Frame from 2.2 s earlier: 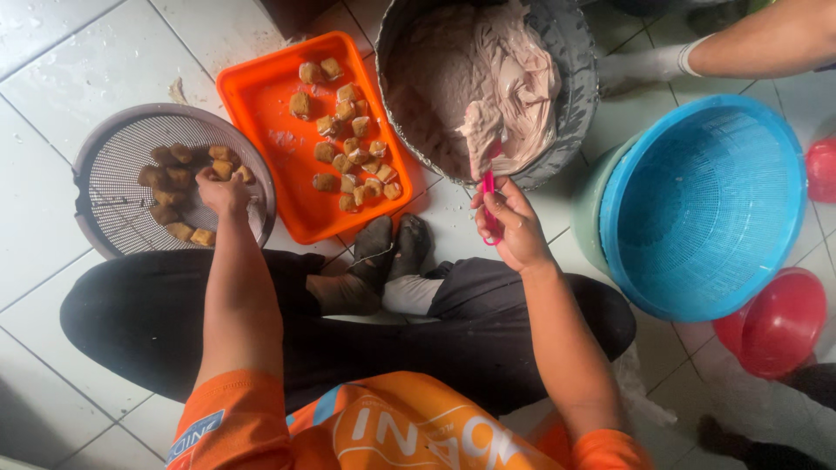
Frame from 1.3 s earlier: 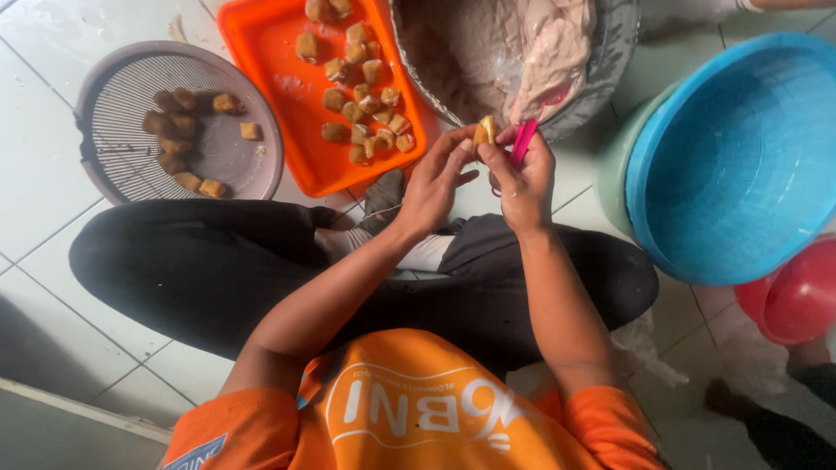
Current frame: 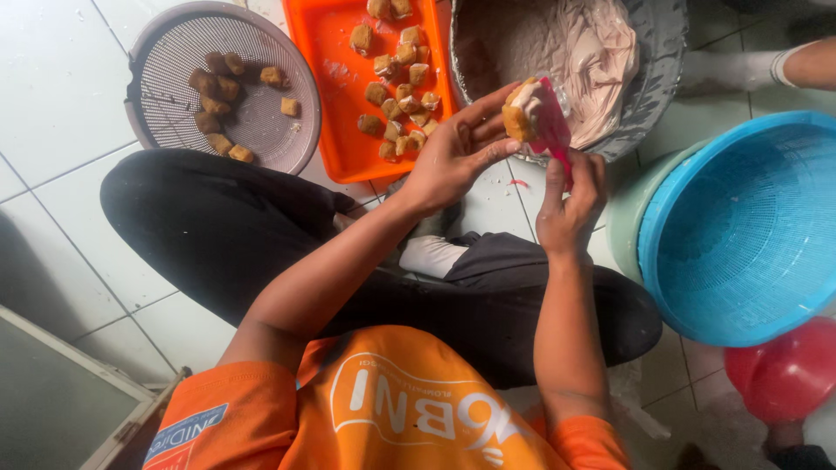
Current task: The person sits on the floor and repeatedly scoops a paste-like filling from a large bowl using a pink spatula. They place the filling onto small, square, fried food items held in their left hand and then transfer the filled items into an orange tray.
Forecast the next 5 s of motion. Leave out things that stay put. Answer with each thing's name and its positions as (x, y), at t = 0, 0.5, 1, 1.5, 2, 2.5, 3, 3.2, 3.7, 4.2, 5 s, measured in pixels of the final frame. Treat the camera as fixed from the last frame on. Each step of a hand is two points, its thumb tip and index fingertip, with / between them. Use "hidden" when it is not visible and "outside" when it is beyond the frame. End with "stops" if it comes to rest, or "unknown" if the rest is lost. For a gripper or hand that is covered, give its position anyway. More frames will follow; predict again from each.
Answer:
pink spatula: (554, 133) (549, 141) (497, 159) (540, 144) (547, 113) (491, 123) (528, 117) (536, 136) (540, 147) (547, 139) (560, 115)
fried tofu cube: (521, 112) (485, 88) (494, 118) (381, 91) hidden hidden hidden hidden hidden hidden hidden
fried tofu cube: (290, 107) (290, 107) (290, 107) (290, 107) (290, 107) (283, 100) (391, 45) (496, 138) (511, 149) (501, 159) (524, 96)
left hand: (517, 146)/(516, 85) (479, 107)/(493, 59) (500, 133)/(503, 93) (398, 79)/(399, 87) (274, 98)/(248, 93) (286, 93)/(280, 94) (387, 67)/(399, 53) (473, 132)/(495, 126) (504, 162)/(505, 146) (491, 165)/(493, 155) (509, 144)/(512, 65)
right hand: (553, 161)/(555, 152) (550, 173)/(560, 163) (518, 183)/(503, 183) (546, 164)/(525, 168) (545, 143)/(543, 131) (504, 135)/(495, 126) (516, 140)/(514, 135) (503, 158)/(513, 149) (505, 166)/(508, 165) (514, 162)/(514, 160) (561, 144)/(565, 138)

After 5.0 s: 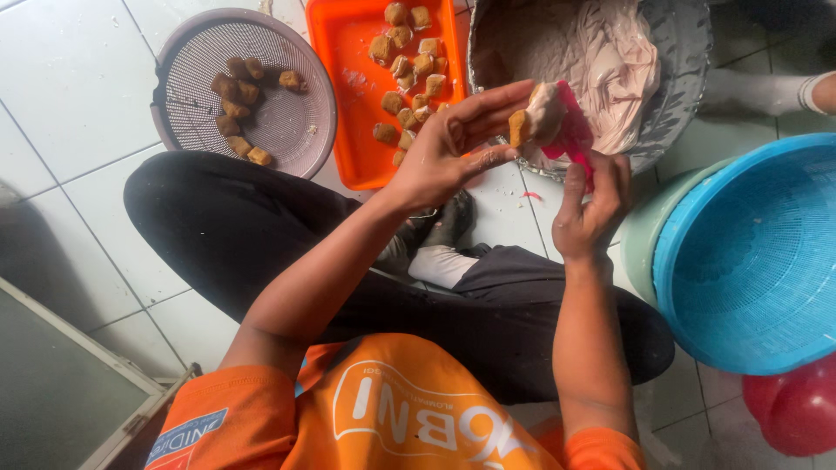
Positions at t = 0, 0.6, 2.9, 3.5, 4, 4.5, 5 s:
pink spatula: (572, 133) (591, 119) (547, 154) stops
large metal pot lid: hidden hidden hidden outside outside outside (676, 39)
fried tofu cube: (532, 117) (411, 115) hidden hidden hidden hidden hidden
left hand: (518, 162)/(524, 83) (428, 120)/(420, 109) (295, 283)/(283, 269) (289, 251)/(276, 235) (289, 249)/(276, 231) (301, 256)/(285, 236) (308, 267)/(290, 245)
right hand: (572, 162)/(577, 155) (594, 153)/(580, 154) unknown

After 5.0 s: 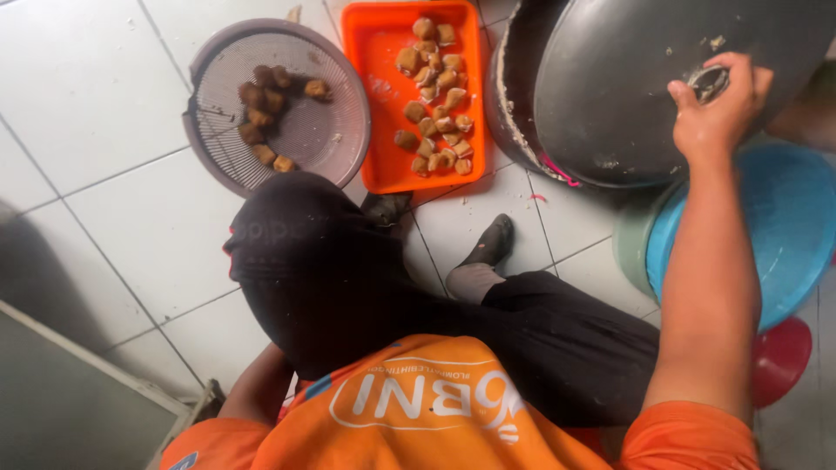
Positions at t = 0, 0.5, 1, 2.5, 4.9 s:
large metal pot lid: (679, 76) (682, 120) (705, 215) (736, 291) outside
left hand: (331, 275)/(313, 254) (331, 279)/(312, 255) (310, 289)/(288, 263) (293, 218)/(251, 198) (278, 210)/(190, 253)
right hand: (675, 100)/(709, 75) (701, 124)/(741, 105) (729, 241)/(758, 225) (709, 320)/(742, 323) outside

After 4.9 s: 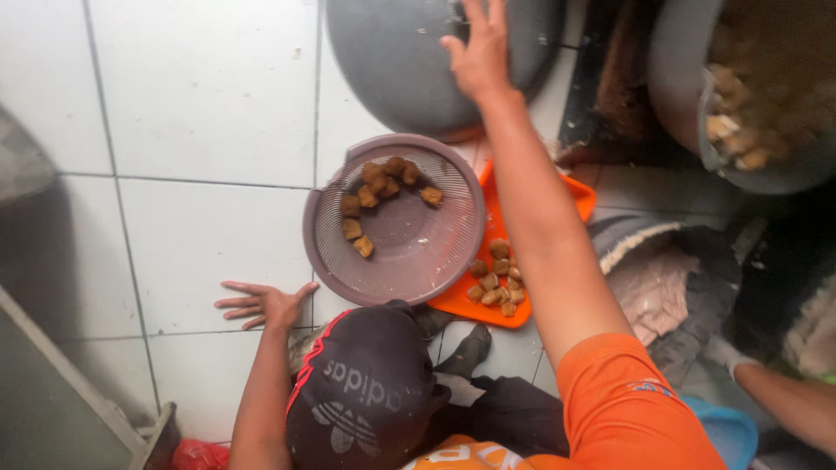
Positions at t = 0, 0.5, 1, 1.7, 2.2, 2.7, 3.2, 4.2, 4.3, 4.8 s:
pink spatula: hidden hidden (581, 361) (564, 338) (561, 324) (613, 377) (635, 407) (650, 419) (647, 424) (644, 415)
large metal pot lid: (441, 39) (523, 134) stops
fried tofu cube: hidden hidden hidden hidden (349, 175) (573, 291) (594, 399) (678, 421) (667, 415) (695, 444)
left hand: (323, 275)/(211, 281) (293, 279)/(204, 284) (369, 231)/(353, 198) (350, 200)/(378, 172) (358, 181)/(362, 167) (567, 295)/(575, 288) (597, 400)/(596, 390) (662, 439)/(689, 403) (658, 435)/(681, 396) (685, 455)/(712, 442)
right hand: (437, 30)/outside (587, 338)/(579, 335) (569, 376)/(580, 373) (576, 348)/(583, 355) (572, 345)/(567, 342) (601, 395)/(591, 390) (612, 413)/(606, 407) (649, 433)/(658, 425) (647, 438)/(657, 432) (641, 446)/(636, 432)

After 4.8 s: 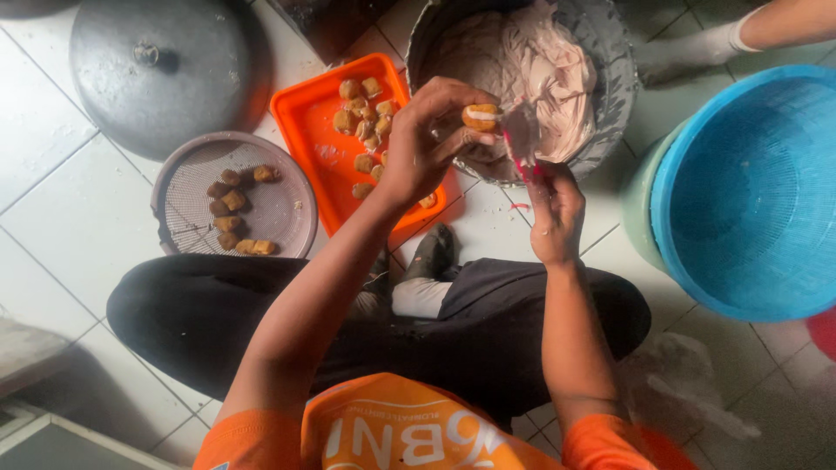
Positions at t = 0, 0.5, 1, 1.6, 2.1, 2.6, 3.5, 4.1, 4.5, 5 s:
pink spatula: (521, 150) (591, 148) (513, 138) (496, 170) (525, 153) (548, 158) (548, 150) (561, 135) (550, 138) (472, 141)
fried tofu cube: (481, 116) (372, 204) hidden hidden hidden hidden hidden hidden hidden hidden
fried tofu cube: (264, 247) (264, 247) (264, 247) (321, 197) (389, 139) (480, 153) (488, 138) (361, 169) (302, 139) (302, 139)
fried tofu cube: (246, 245) (246, 245) (246, 245) (246, 245) (246, 245) (246, 245) (246, 245) (246, 245) (246, 245) (288, 228)
left hand: (492, 135)/(486, 98) (382, 207)/(364, 194) (299, 189)/(255, 187) (293, 260)/(279, 244) (403, 143)/(399, 126) (486, 155)/(491, 160) (498, 174)/(497, 127) (373, 169)/(377, 162) (332, 137)/(306, 133) (312, 234)/(291, 221)
right hand: (536, 176)/(529, 171) (598, 163)/(568, 177) (522, 157)/(517, 147) (509, 172)/(504, 167) (512, 176)/(518, 181) (534, 181)/(519, 195) (555, 175)/(560, 153) (560, 172)/(554, 156) (547, 169)/(532, 158) (488, 149)/(475, 141)

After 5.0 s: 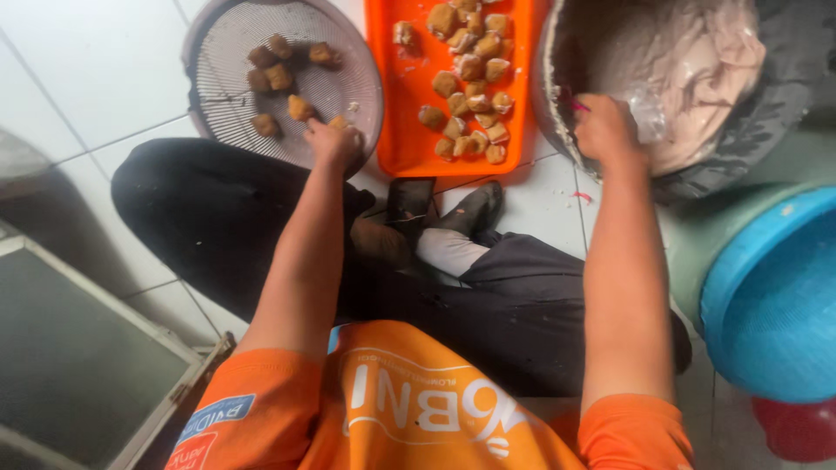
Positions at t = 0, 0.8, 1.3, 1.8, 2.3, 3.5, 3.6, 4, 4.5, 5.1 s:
pink spatula: (572, 103) (665, 137) (662, 157) (693, 171) (647, 157) (663, 141) (698, 155) (688, 153) (689, 137) (659, 165)
fried tofu cube: (338, 124) (336, 104) (442, 50) (602, 202) (617, 100) (570, 68) (492, 82) (434, 23) hidden hidden
fried tofu cube: (299, 108) (299, 108) (299, 108) (299, 108) (299, 108) (299, 108) (299, 108) (299, 108) (314, 103) (586, 201)
left hand: (354, 135)/(335, 111) (354, 100)/(354, 97) (446, 54)/(436, 35) (625, 191)/(594, 196) (620, 82)/(603, 91) (553, 90)/(548, 62) (497, 84)/(494, 82) (440, 34)/outside (331, 96)/(314, 95) (584, 204)/(588, 168)
right hand: (585, 120)/(576, 105) (648, 174)/(648, 163) (609, 177)/(621, 168) (644, 176)/(640, 180) (634, 176)/(592, 178) (648, 173)/(620, 154) (684, 177)/(643, 160) (693, 171)/(642, 161) (685, 156)/(645, 147) (591, 192)/(604, 177)

